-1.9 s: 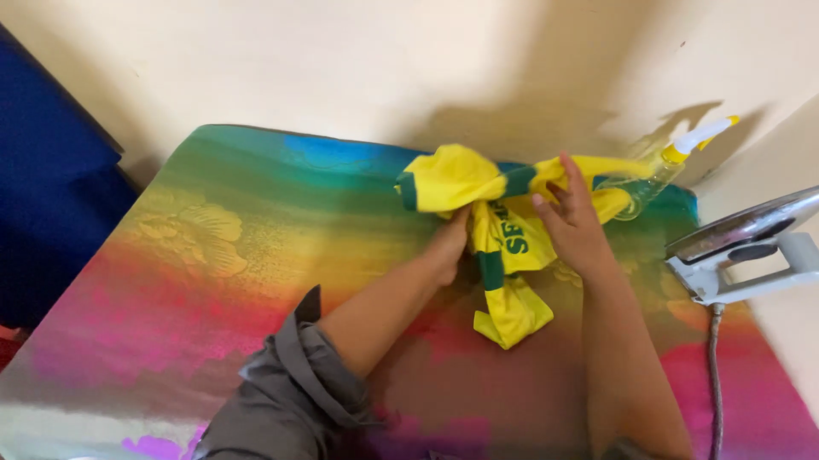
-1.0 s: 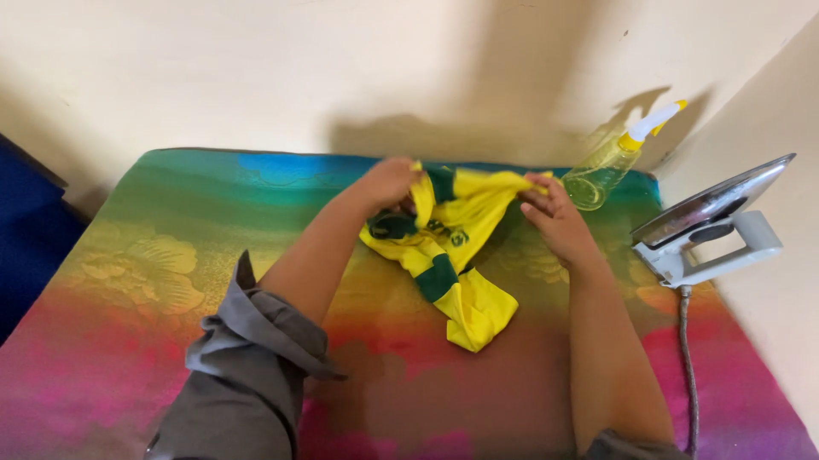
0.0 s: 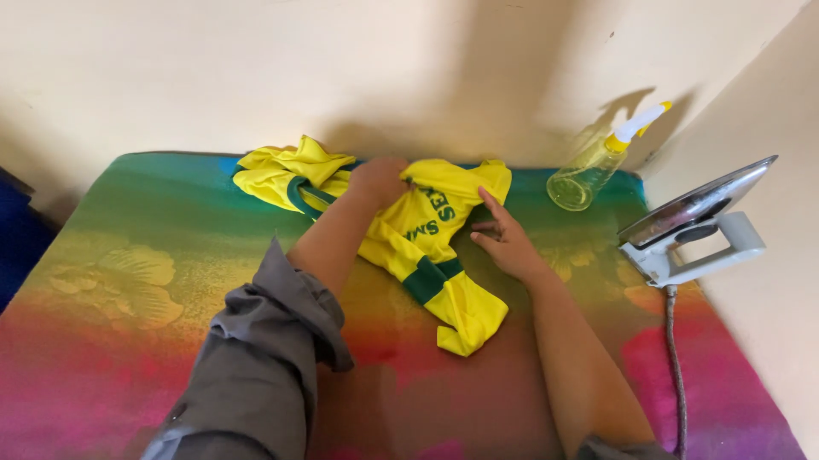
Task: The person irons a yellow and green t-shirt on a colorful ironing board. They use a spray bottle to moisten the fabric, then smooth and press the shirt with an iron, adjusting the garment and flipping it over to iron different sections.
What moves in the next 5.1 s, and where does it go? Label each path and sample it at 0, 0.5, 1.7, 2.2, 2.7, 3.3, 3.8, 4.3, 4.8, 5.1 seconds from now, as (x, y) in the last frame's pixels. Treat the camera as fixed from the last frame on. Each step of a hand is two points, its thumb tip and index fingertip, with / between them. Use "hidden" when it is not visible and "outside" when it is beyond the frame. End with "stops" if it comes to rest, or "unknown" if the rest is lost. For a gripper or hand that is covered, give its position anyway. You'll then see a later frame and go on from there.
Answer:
yellow and green t-shirt: (399, 224) (375, 195) (372, 239) (388, 238) (388, 233) (390, 233) (397, 236) (401, 239) (376, 243) (376, 243)
silver iron with grey handle: (694, 230) (694, 230) (694, 230) (694, 230) (694, 230) (694, 230) (694, 230) (694, 230) (704, 215) (606, 241)
left hand: (408, 186)/(407, 170) (401, 232)/(430, 221) (376, 316)/(391, 304) (423, 284)/(421, 284) (470, 252)/(462, 249) (475, 241)/(474, 243) (555, 359)/(552, 349) (517, 361)/(518, 342) (411, 326)/(413, 309) (404, 335)/(397, 315)
right hand: (473, 236)/(479, 189) (467, 279)/(463, 264) (541, 304)/(526, 274) (546, 279)/(547, 268) (535, 286)/(541, 281) (542, 278)/(549, 277) (538, 278)/(548, 276) (630, 238)/(656, 234) (740, 214)/(740, 215) (614, 222)/(627, 224)

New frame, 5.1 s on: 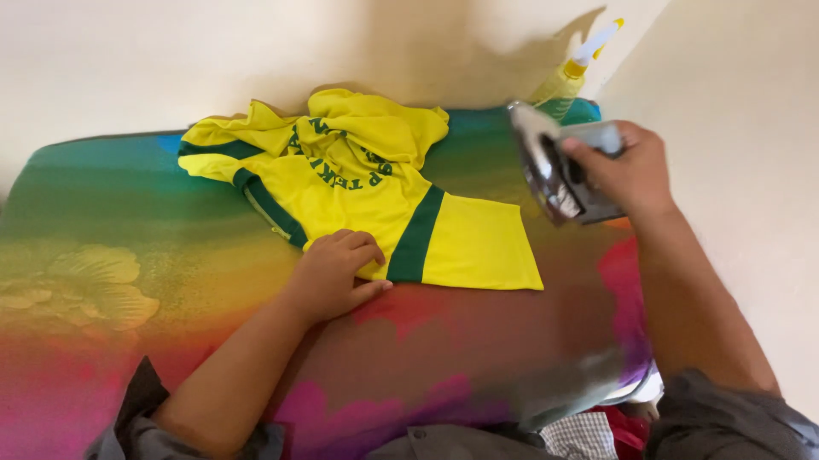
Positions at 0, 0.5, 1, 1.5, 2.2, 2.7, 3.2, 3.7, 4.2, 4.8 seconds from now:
silver iron with grey handle: (566, 166) (476, 281) (486, 271) (492, 221) (521, 246) (505, 236) (479, 216) (490, 216) (500, 251) (502, 263)
left hand: (385, 284)/(376, 265) (373, 295)/(364, 273) (371, 282)/(381, 283) (366, 282)/(381, 284) (363, 290)/(376, 288) (364, 287)/(379, 274) (363, 279)/(380, 278) (361, 280)/(374, 278) (349, 279)/(365, 277) (349, 290)/(351, 284)
right hand: (572, 146)/(583, 148) (462, 283)/(482, 257) (477, 279)/(492, 247) (466, 212)/(494, 187) (504, 254)/(525, 224) (485, 239)/(505, 211) (452, 200)/(485, 181) (467, 201)/(497, 181) (482, 249)/(501, 218) (488, 266)/(506, 234)

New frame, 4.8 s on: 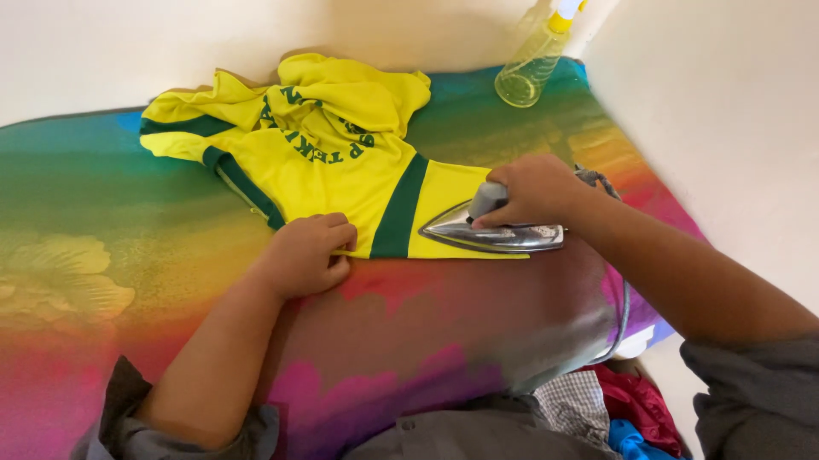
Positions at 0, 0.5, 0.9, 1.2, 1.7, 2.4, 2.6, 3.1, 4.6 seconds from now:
silver iron with grey handle: (495, 225) (455, 223) (442, 229) (499, 246) (498, 246) (497, 192) (502, 177) (511, 184) (490, 200)
left hand: (343, 258)/(345, 251) (342, 258)/(342, 254) (342, 258)/(343, 254) (351, 258)/(356, 250) (380, 271)/(382, 258) (374, 270)/(380, 260) (374, 269)/(378, 257) stops
right hand: (483, 227)/(500, 195) (440, 222)/(455, 193) (432, 236)/(441, 202) (491, 251)/(501, 216) (490, 251)/(502, 216) (476, 190)/(501, 163) (480, 163)/(513, 142) (490, 176)/(516, 150) (473, 207)/(490, 173)

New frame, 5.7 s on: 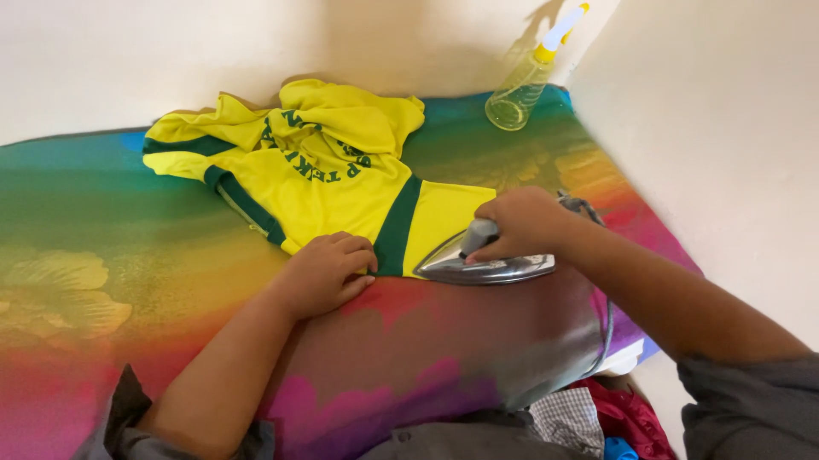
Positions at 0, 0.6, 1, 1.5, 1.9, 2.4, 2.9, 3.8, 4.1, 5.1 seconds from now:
silver iron with grey handle: (486, 258) (531, 254) (475, 269) (526, 244) (469, 231) (454, 204) (454, 187) (491, 197) (497, 181) (494, 187)
right hand: (476, 261)/(488, 229) (522, 256)/(538, 223) (463, 272)/(480, 240) (511, 241)/(530, 210) (449, 226)/(474, 199) (431, 195)/(461, 172) (428, 173)/(458, 151) (469, 186)/(496, 164) (474, 164)/(508, 146) (473, 174)/(506, 151)

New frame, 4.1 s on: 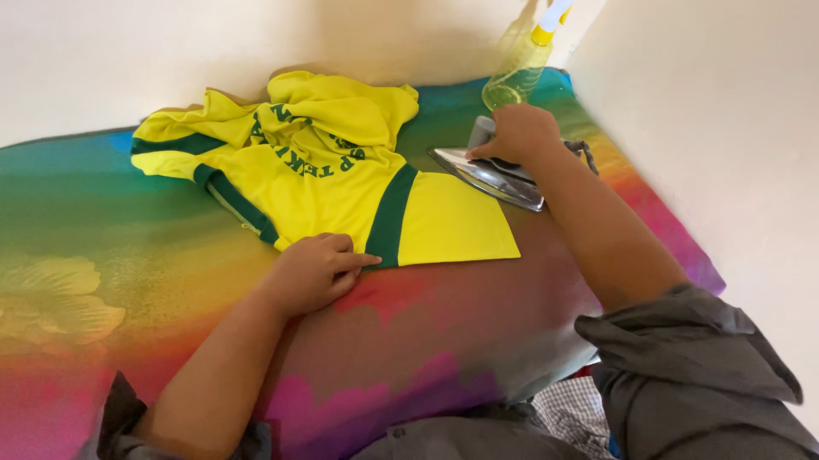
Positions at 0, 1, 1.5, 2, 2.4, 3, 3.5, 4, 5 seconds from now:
silver iron with grey handle: (494, 171) (490, 177) (452, 194) (441, 200) (446, 239) (421, 265) (490, 242) (445, 268) (500, 236)
left hand: (357, 267)/(372, 261) (359, 269)/(372, 263) (359, 270)/(374, 265) (356, 271)/(374, 267) (358, 276)/(361, 267) (339, 243)/(338, 249) (336, 243)/(333, 250) stops
right hand: (470, 155)/(504, 135) (468, 164)/(502, 141) (427, 180)/(458, 159) (414, 191)/(443, 163) (437, 244)/(445, 210) (408, 270)/(421, 236) (479, 245)/(491, 210) (438, 274)/(447, 238) (491, 240)/(504, 205)

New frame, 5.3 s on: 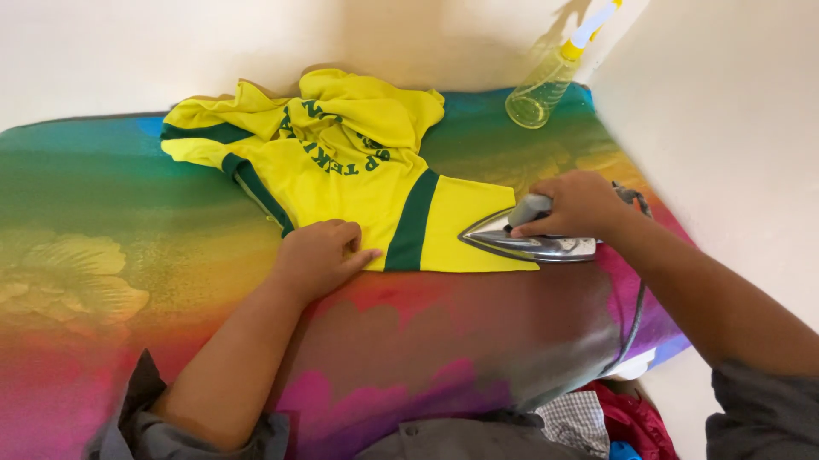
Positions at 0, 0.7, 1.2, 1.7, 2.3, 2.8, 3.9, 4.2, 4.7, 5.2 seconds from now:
silver iron with grey handle: (531, 234) (492, 202) (492, 198) (506, 197) (523, 203) (525, 212) (482, 234) (472, 230) (471, 191) (490, 203)
right hand: (520, 237)/(538, 205) (472, 196)/(496, 170) (471, 186)/(493, 164) (486, 181)/(513, 161) (504, 187)/(528, 169) (507, 201)/(533, 179) (470, 230)/(488, 203) (458, 235)/(472, 205) (445, 171)/(479, 151) (469, 195)/(493, 170)

